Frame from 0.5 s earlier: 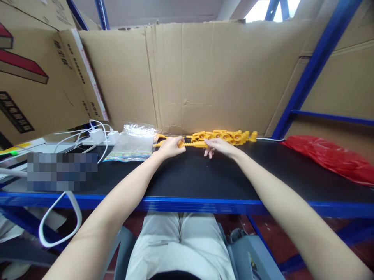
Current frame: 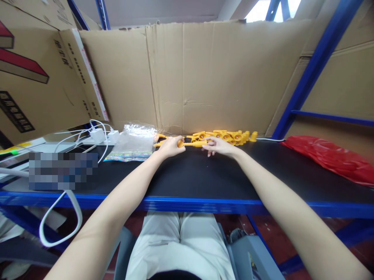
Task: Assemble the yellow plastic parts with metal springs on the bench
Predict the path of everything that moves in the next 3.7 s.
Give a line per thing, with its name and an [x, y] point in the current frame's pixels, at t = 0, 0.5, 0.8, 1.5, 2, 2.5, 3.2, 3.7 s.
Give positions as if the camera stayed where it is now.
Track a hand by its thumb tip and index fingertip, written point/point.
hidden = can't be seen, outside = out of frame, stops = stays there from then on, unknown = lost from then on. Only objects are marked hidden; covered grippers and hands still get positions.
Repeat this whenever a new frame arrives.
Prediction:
right hand: [202, 145]/[202, 145] [202, 143]/[205, 150] [202, 143]/[203, 149] [203, 142]/[205, 151] [203, 139]/[204, 150] [202, 145]/[203, 147] [203, 139]/[205, 148] [204, 136]/[204, 145]

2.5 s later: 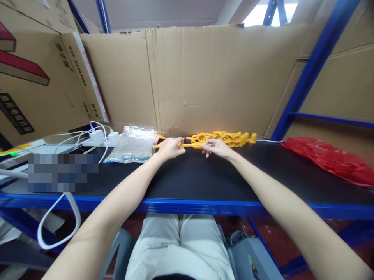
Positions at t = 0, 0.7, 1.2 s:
right hand: [201, 146]/[202, 149] [202, 140]/[204, 149] [203, 138]/[203, 146]

